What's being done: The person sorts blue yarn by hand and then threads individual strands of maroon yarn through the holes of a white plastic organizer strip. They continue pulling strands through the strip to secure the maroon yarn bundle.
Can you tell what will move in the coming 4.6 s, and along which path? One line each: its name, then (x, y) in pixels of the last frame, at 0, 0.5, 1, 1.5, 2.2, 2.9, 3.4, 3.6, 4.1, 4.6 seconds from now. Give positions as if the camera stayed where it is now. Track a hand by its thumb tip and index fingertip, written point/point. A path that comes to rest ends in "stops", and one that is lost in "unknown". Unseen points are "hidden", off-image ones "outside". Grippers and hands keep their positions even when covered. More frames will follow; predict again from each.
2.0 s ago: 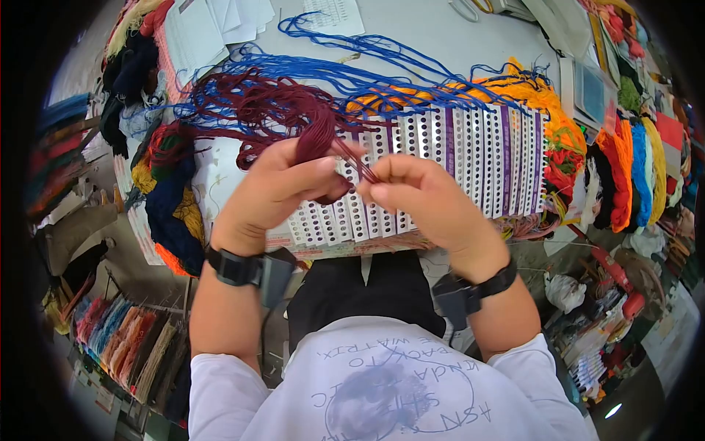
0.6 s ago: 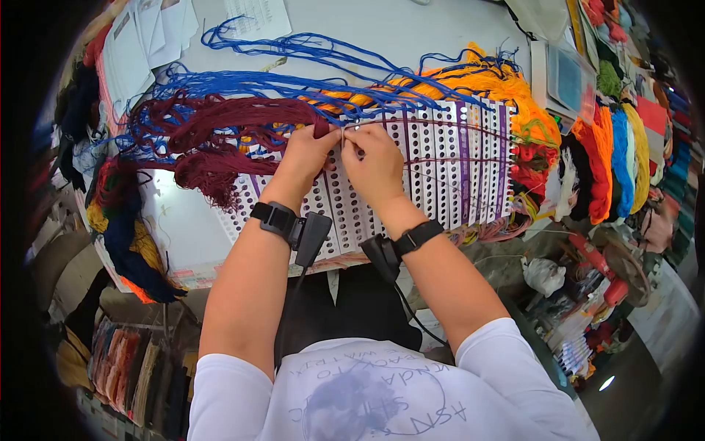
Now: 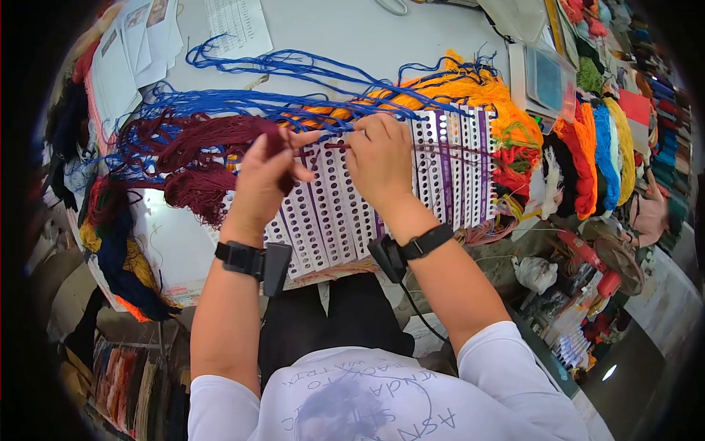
maroon yarn bundle: (231, 146) (190, 174) (149, 274) (144, 394) (150, 431) (180, 402) (161, 200) (145, 210) (239, 155) (249, 152)
left hand: (290, 149)/(290, 143) (152, 170)/(152, 176) (137, 285)/(186, 234) (135, 398)/(174, 384) outside/(176, 422) (185, 436)/(236, 379) (64, 241)/(67, 248) (68, 211)/(73, 216) (336, 149)/(344, 141) (328, 147)/(332, 146)
right hand: (354, 145)/(357, 144) (352, 146)/(352, 141) (196, 313)/(200, 290) (213, 433)/(210, 415) outside outside/(286, 431) (627, 224)/(628, 228) (641, 214)/(637, 204) (347, 138)/(350, 137) (348, 141)/(352, 142)

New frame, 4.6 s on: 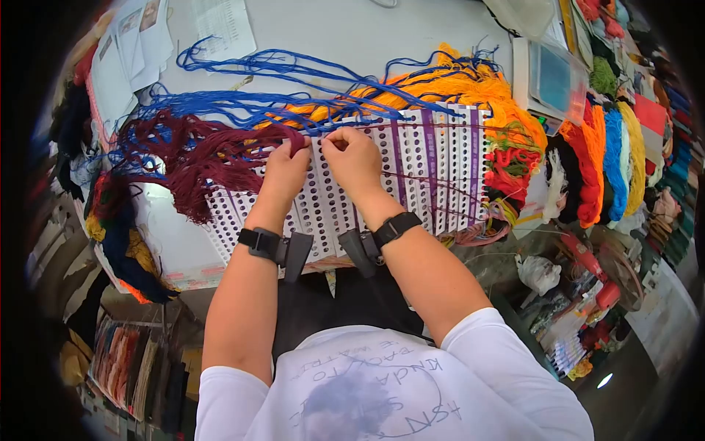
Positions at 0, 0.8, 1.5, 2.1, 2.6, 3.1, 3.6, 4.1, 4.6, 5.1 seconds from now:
maroon yarn bundle: (231, 154) (200, 163) (182, 181) (188, 375) outside outside outside (296, 298) (137, 230) (229, 165)
left hand: (307, 148)/(313, 146) (229, 148)/(234, 144) (121, 176)/(123, 188) (173, 391)/(223, 383) outside outside outside/(480, 425) (225, 342)/(245, 320) (87, 243)/(94, 246) (325, 143)/(326, 140)
right hand: (327, 143)/(331, 143) (359, 145)/(359, 137) (351, 141)/(349, 136) (227, 385)/(214, 357) outside outside outside/(468, 439) (550, 306)/(540, 295) (639, 229)/(635, 219) (344, 138)/(347, 136)

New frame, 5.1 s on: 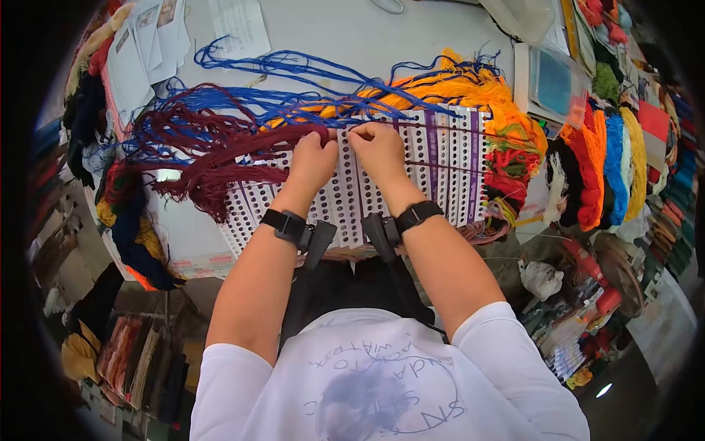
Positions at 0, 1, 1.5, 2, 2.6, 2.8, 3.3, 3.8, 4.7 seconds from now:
maroon yarn bundle: (242, 157) (251, 144) (198, 160) (233, 285) (224, 351) (227, 359) (237, 299) (169, 192) (261, 133)
left hand: (333, 139)/(334, 136) (346, 144)/(338, 139) (144, 142)/(141, 146) (211, 298)/(280, 275) (257, 372)/(271, 334) (258, 380)/(272, 341) (230, 322)/(255, 306) (79, 205)/(82, 214) (356, 130)/(352, 136)
right hand: (351, 134)/(354, 133) (362, 140)/(359, 133) (372, 140)/(369, 130) (290, 301)/(285, 280) (315, 381)/(303, 372) (320, 390)/(304, 380) (462, 315)/(440, 296) (654, 246)/(654, 237) (373, 137)/(372, 132)

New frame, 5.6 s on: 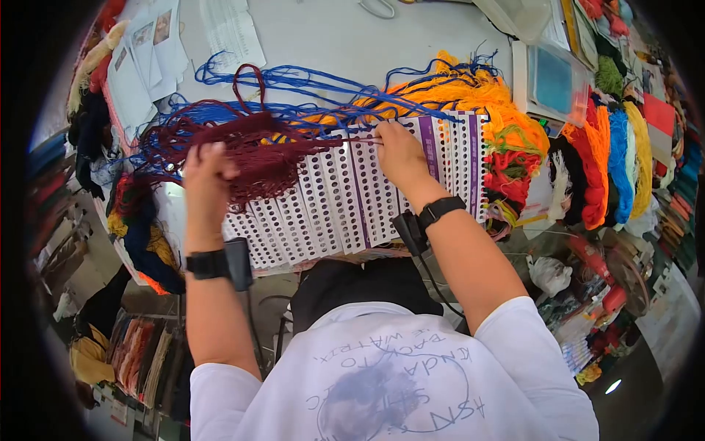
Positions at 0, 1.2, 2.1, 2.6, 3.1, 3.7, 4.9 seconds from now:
maroon yarn bundle: (248, 154) (288, 381) (282, 368) (237, 225) (202, 200) (275, 154) (295, 143)
left hand: (219, 144)/(214, 144) (267, 398)/(321, 375) (260, 379)/(308, 347) (138, 236)/(147, 249) (124, 195)/(133, 194) (365, 141)/(366, 139) (298, 133)/(291, 134)
right hand: (381, 142)/(382, 136) (330, 378)/(333, 367) (326, 378)/(318, 363) (592, 250)/(588, 254) (636, 235)/(633, 224) (378, 135)/(380, 138) (401, 143)/(398, 133)

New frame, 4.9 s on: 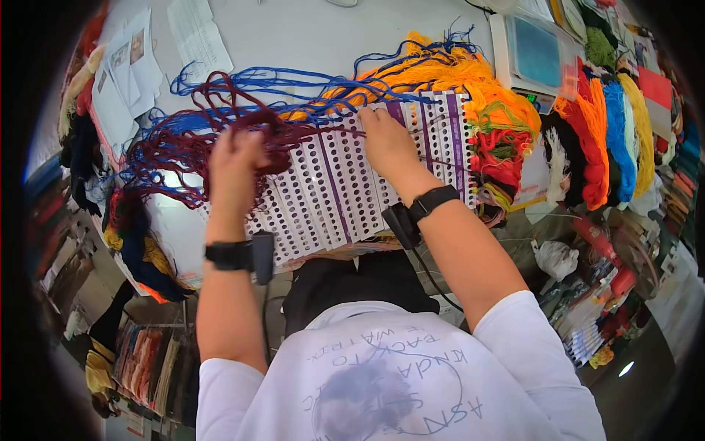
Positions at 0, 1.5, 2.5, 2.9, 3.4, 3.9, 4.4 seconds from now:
maroon yarn bundle: (256, 143) (210, 403) (225, 426) (232, 302) (126, 290) (265, 173) (264, 173)
left hand: (258, 133)/(252, 135) (194, 411)/(217, 373) outside/(255, 409) (149, 312)/(166, 325) (92, 242)/(96, 255) (346, 134)/(348, 128) (347, 122)/(346, 128)
right hand: (372, 131)/(367, 121) (276, 425)/(272, 416) (304, 434)/(296, 423) (571, 284)/(550, 297) (655, 227)/(653, 217) (360, 121)/(363, 124) (361, 128)/(361, 126)

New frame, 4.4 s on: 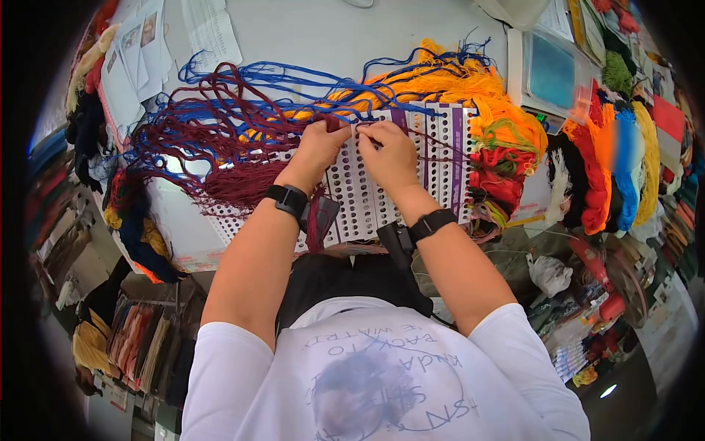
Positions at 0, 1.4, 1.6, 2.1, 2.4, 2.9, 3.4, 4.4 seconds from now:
maroon yarn bundle: (264, 171) (189, 186) (176, 243) (177, 333) (186, 372) (187, 390) (181, 389) (168, 397)
left hand: (350, 128)/(349, 133) (113, 158)/(114, 154) (124, 203)/(140, 202) (144, 325)/(178, 300) (153, 366)/(190, 347) (158, 388)/(195, 384) (153, 392)/(178, 383) (206, 437)/(180, 371)
right hand: (363, 136)/(364, 133) (378, 135)/(376, 123) (302, 166)/(307, 147) (213, 337)/(199, 320) (217, 387)/(213, 373) (224, 407)/(222, 393) (226, 408)/(228, 398) (235, 433)/(230, 423)

